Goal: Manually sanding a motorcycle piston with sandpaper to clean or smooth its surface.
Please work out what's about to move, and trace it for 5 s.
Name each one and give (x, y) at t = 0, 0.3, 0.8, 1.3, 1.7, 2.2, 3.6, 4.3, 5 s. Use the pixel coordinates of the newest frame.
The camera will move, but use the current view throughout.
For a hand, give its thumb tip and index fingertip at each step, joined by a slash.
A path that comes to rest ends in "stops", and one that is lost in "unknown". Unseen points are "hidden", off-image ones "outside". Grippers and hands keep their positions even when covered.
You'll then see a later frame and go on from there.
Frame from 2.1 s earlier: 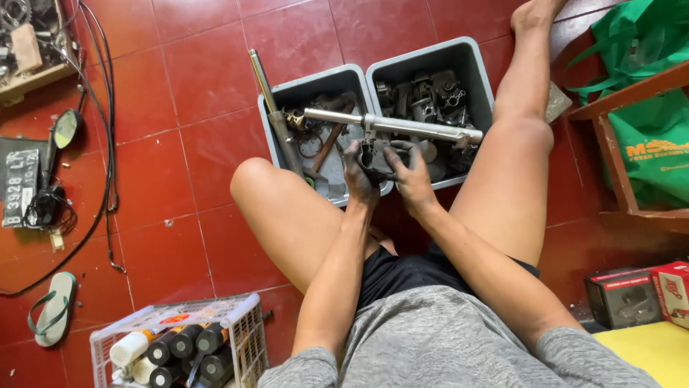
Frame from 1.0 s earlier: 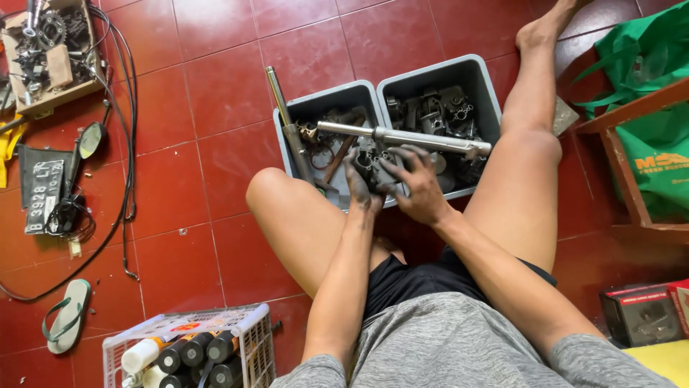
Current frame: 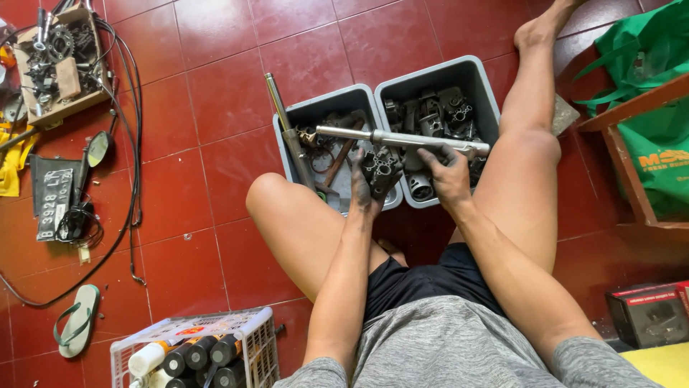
dark grey sandpaper piece: (435, 157) (385, 172) (389, 166) (395, 163) (379, 169) (397, 157) (459, 137) (388, 181) (380, 185)
left hand: (363, 143)/(385, 147) (369, 153)/(381, 157) (358, 152)/(369, 158) (356, 151)/(369, 157) (354, 152)/(365, 159) (354, 148)/(370, 157) (343, 158)/(364, 150) (369, 166)/(380, 162) (369, 167)/(375, 164)
right hand: (421, 149)/(423, 148) (384, 184)/(374, 173) (392, 178)/(381, 166) (394, 175)/(389, 170) (386, 179)/(370, 170) (397, 160)/(388, 154) (473, 130)/(470, 129) (395, 179)/(382, 179) (393, 184)/(375, 182)

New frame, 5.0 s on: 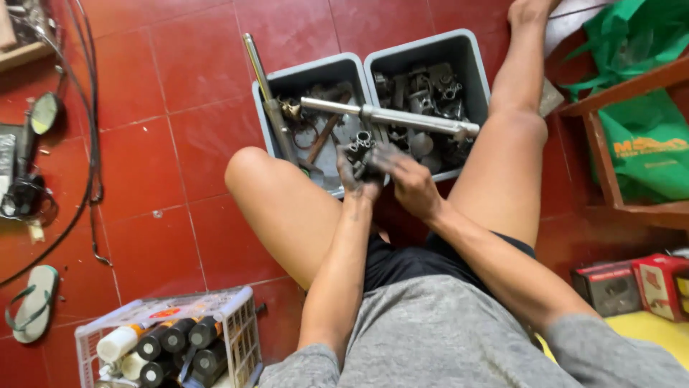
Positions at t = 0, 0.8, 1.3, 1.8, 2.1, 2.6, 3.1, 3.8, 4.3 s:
dark grey sandpaper piece: (374, 164) (375, 159) (371, 170) (369, 172) (368, 172) (380, 156) (386, 149) (388, 151) (376, 168)
right hand: (386, 163)/(369, 160) (388, 164)/(370, 158) (387, 174)/(365, 171) (385, 176)/(361, 172) (384, 172)/(365, 170) (395, 160)/(374, 154) (399, 153)/(377, 145) (403, 157)/(378, 150) (387, 173)/(362, 168)

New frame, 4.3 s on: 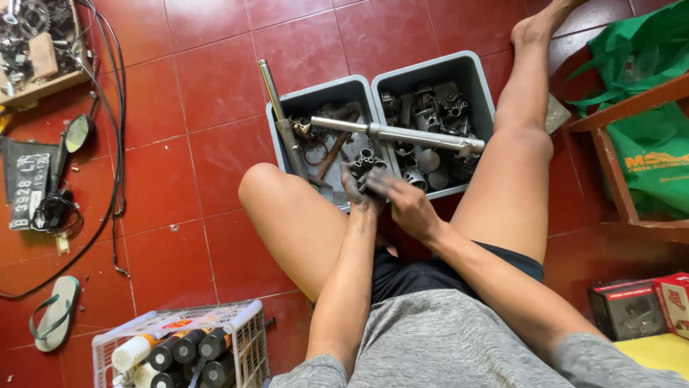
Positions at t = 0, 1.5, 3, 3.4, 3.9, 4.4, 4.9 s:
metal carburetor body: (366, 169) (434, 150) (419, 142) stops
dark grey sandpaper piece: (376, 181) (451, 139) (428, 132) (435, 161) (426, 163) (433, 160) (452, 155)
motorcycle piston: (428, 160) (428, 160) (357, 172) (414, 173) (415, 168) (417, 168) (435, 156)
left hand: (358, 157)/(358, 157) (430, 155)/(432, 143) (338, 158)/(352, 166) (424, 181)/(400, 162) (431, 173)/(418, 165) (426, 166)/(415, 164) (439, 145)/(429, 146)
right hand: (387, 186)/(363, 181) (456, 134)/(460, 136) (426, 129)/(429, 120) (439, 157)/(440, 156) (429, 158)/(429, 157) (435, 159)/(435, 158) (460, 152)/(457, 152)

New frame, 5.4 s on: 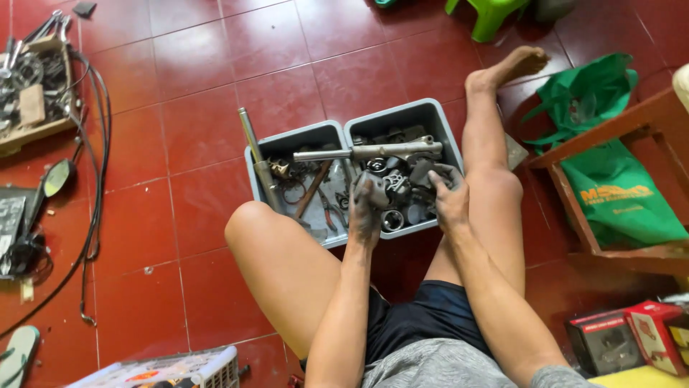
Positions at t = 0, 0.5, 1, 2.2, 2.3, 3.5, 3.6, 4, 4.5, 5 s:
dark grey sandpaper piece: (424, 174) (374, 201) (378, 197) (358, 195) (365, 193) (367, 197) (369, 196) (364, 201) stops
motorcycle piston: (375, 191) (367, 204) (367, 204) (357, 201) (361, 201) (359, 202) (362, 203) (357, 201) stops
left hand: (370, 176)/(367, 172) (385, 213)/(371, 195) (379, 210)/(371, 195) (374, 205)/(370, 194) (373, 204)/(366, 192) (370, 204)/(368, 193) (374, 206)/(370, 194) (368, 207)/(363, 193) stops
right hand: (433, 171)/(435, 165) (369, 210)/(367, 200) (365, 201)/(367, 200) (359, 211)/(348, 198) (366, 202)/(353, 187) (365, 211)/(353, 196) (368, 203)/(355, 187) (364, 216)/(350, 200) (357, 222)/(343, 210) (355, 218)/(346, 204)

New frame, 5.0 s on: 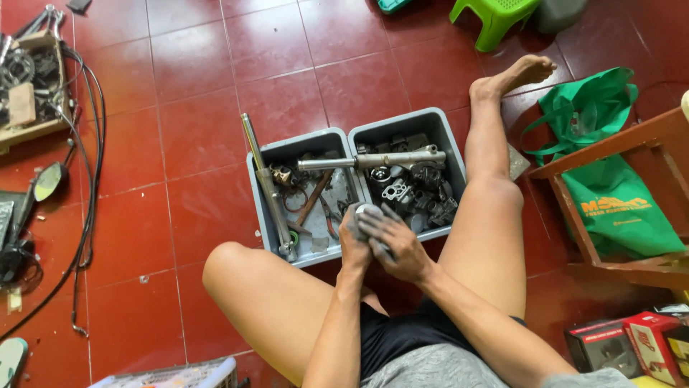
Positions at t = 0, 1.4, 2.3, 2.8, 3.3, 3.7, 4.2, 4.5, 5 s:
dark grey sandpaper piece: (369, 221) (340, 226) (366, 220) (370, 209) (356, 219) (354, 216) (365, 216) (358, 215) (355, 217)
motorcycle piston: (364, 217) (342, 217) (359, 216) (359, 209) (349, 214) stops
left hand: (372, 223)/(370, 209) (320, 201)/(338, 205) (350, 201)/(358, 208) (362, 194)/(352, 192) (326, 200)/(338, 204) (336, 201)/(343, 204) (352, 195)/(357, 200) (334, 199)/(347, 199) (336, 208)/(344, 203)
right hand: (365, 238)/(356, 224) (365, 239)/(340, 226) (380, 230)/(362, 207) (385, 210)/(368, 195) (367, 225)/(347, 212) (355, 227)/(348, 207) (360, 222)/(354, 203) (361, 223)/(349, 207) (351, 225)/(346, 206)

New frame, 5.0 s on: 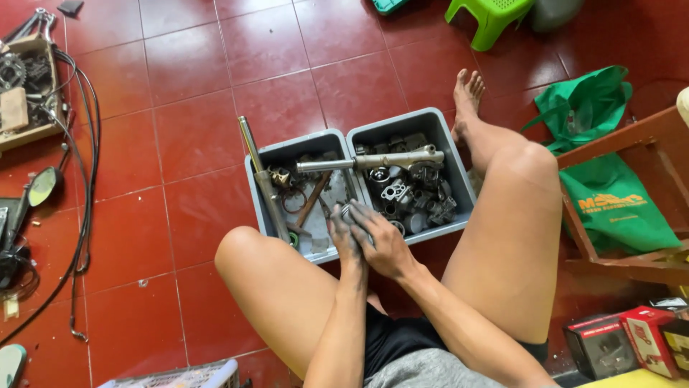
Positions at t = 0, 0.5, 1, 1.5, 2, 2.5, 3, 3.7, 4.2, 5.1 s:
left hand: (337, 209)/(344, 204) (343, 208)/(351, 205) (342, 207)/(353, 207) (349, 197)/(350, 203) (329, 203)/(341, 201) (330, 208)/(340, 205) (339, 202)/(339, 209) (332, 200)/(349, 208) (329, 201)/(342, 208) (342, 208)/(350, 217)
right hand: (353, 227)/(347, 208) (359, 223)/(349, 206) (358, 228)/(350, 212) (354, 223)/(350, 204) (349, 234)/(338, 217) (348, 237)/(337, 222) (359, 222)/(348, 209) (354, 236)/(338, 223) (354, 234)/(342, 219) (357, 215)/(355, 206)

